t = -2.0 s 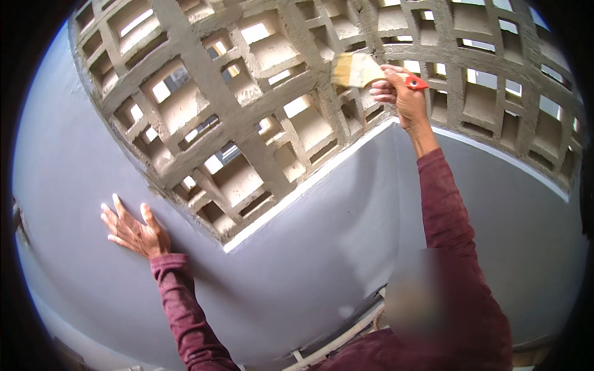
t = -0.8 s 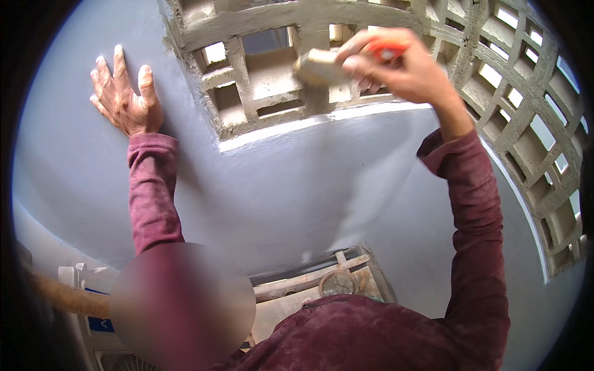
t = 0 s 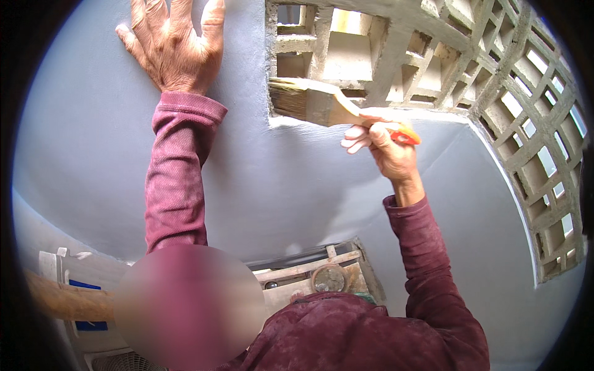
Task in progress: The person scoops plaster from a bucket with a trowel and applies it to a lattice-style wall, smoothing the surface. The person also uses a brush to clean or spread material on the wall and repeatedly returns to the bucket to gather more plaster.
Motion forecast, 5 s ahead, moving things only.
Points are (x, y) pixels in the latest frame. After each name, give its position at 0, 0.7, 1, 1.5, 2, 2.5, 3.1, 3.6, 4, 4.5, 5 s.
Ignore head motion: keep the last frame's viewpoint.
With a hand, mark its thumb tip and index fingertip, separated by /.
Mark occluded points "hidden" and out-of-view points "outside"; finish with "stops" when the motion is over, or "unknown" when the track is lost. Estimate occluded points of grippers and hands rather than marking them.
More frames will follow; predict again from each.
wide paintbrush with red-tipped handle: (339, 109) (334, 115) (326, 118) (331, 112) (340, 112) (340, 116) (352, 115) (327, 100) (384, 106) (390, 96) (356, 109)
left hand: (217, 2)/outside (224, 1)/outside (223, 5)/outside (280, 108)/(253, 24) (254, 84)/(216, 19) (251, 84)/(215, 18) (253, 85)/(219, 15) (251, 84)/(211, 24) unknown
right hand: (376, 128)/(358, 112) (358, 135)/(354, 121) (350, 142)/(345, 128) (350, 131)/(348, 121) (358, 134)/(355, 121) (367, 135)/(360, 121) (367, 134)/(364, 121) (344, 115)/(337, 101) (401, 119)/(394, 106) (408, 104)/(401, 96) (382, 127)/(373, 119)

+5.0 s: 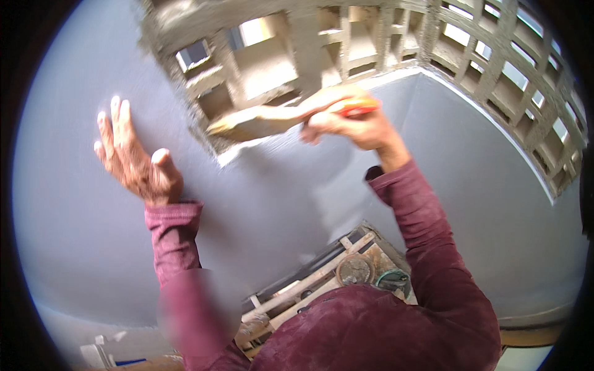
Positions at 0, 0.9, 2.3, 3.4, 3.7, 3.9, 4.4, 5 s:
wide paintbrush with red-tipped handle: (286, 117) (412, 80) (394, 278) (387, 270) stops
left hand: (164, 152)/(125, 102) (170, 154)/(123, 108) (324, 327)/(322, 318) (322, 321)/(321, 320) (325, 321)/(323, 318) (326, 322)/(323, 320) (343, 303)/(339, 305) (349, 290)/(353, 298)
right hand: (320, 122)/(309, 117) (423, 94)/(416, 86) (391, 277)/(389, 277) (376, 295)/(376, 295) (345, 281)/(343, 287) (350, 293)/(352, 292) (351, 299)/(357, 293) (400, 308)/(404, 306)

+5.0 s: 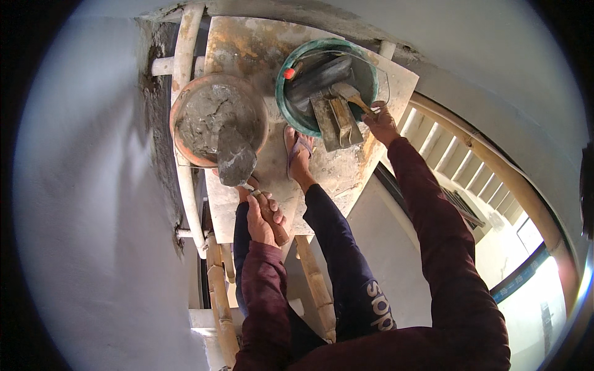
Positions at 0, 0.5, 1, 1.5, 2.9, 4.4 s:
paintbrush with plain wooden handle: (357, 100) (409, 101) (326, 111) (325, 117) (227, 125) (321, 109)
left hand: (246, 196)/(267, 195) (246, 191)/(264, 190) (252, 192)/(269, 189) (258, 194)/(270, 193) (271, 197)/(277, 200) (256, 199)/(257, 195)
right hand: (368, 118)/(371, 110) (432, 117)/(429, 110) (328, 126)/(325, 119) (338, 130)/(333, 112) (258, 129)/(234, 120) (331, 111)/(328, 101)

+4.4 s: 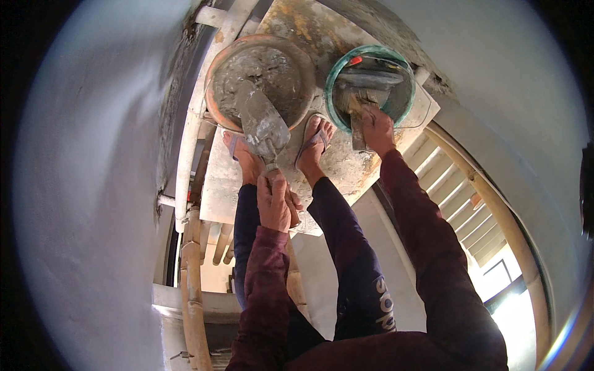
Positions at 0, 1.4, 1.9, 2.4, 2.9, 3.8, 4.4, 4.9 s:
paintbrush with plain wooden handle: (358, 109) (305, 88) (356, 109) (355, 115) (357, 104) (361, 116) (373, 124) (374, 126)
left hand: (280, 176)/(278, 173) (289, 179)/(288, 178) (285, 175)/(283, 172) (285, 176)/(282, 171) (285, 172)/(284, 170) (273, 171)/(273, 166) (275, 168)/(283, 165) (265, 162)/(277, 162)
right hand: (366, 114)/(365, 103) (328, 108)/(322, 95) (361, 115)/(358, 106) (362, 127)/(359, 116) (371, 112)/(364, 105) (362, 136)/(369, 132) (369, 143)/(376, 136) (371, 146)/(377, 136)

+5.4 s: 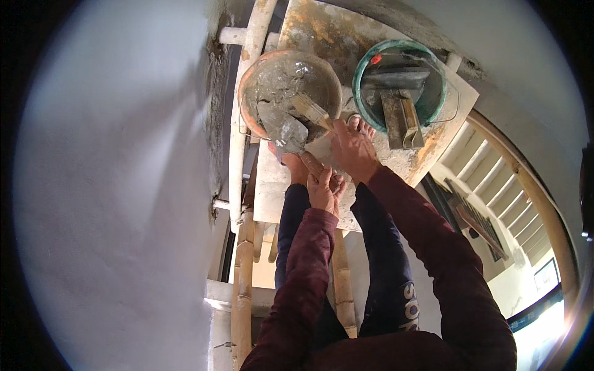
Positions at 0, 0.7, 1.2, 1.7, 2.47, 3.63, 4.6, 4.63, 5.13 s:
paintbrush with plain wooden handle: (316, 113) (442, 141) hidden hidden hidden hidden hidden hidden hidden
left hand: (326, 166)/(323, 167) (261, 183)/(266, 175) unknown
right hand: (333, 139)/(336, 126) (435, 183)/(435, 161) unknown

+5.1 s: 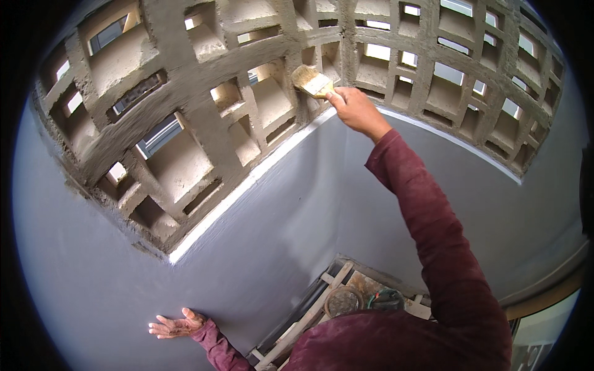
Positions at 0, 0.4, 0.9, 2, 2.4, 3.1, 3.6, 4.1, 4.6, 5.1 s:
paintbrush with plain wooden handle: (318, 86) (346, 115) (383, 314) (381, 317) (399, 280) (314, 57) (313, 57) (319, 79) (314, 115) (321, 106)
right hand: (328, 93)/(335, 100) (353, 122)/(358, 124) (383, 315)/(382, 315) (382, 321)/(383, 319) (405, 287)/(401, 292) (338, 47)/(328, 41) (341, 44)/(329, 46) (348, 67)/(340, 70) (325, 109)/(338, 112) (338, 90)/(343, 94)

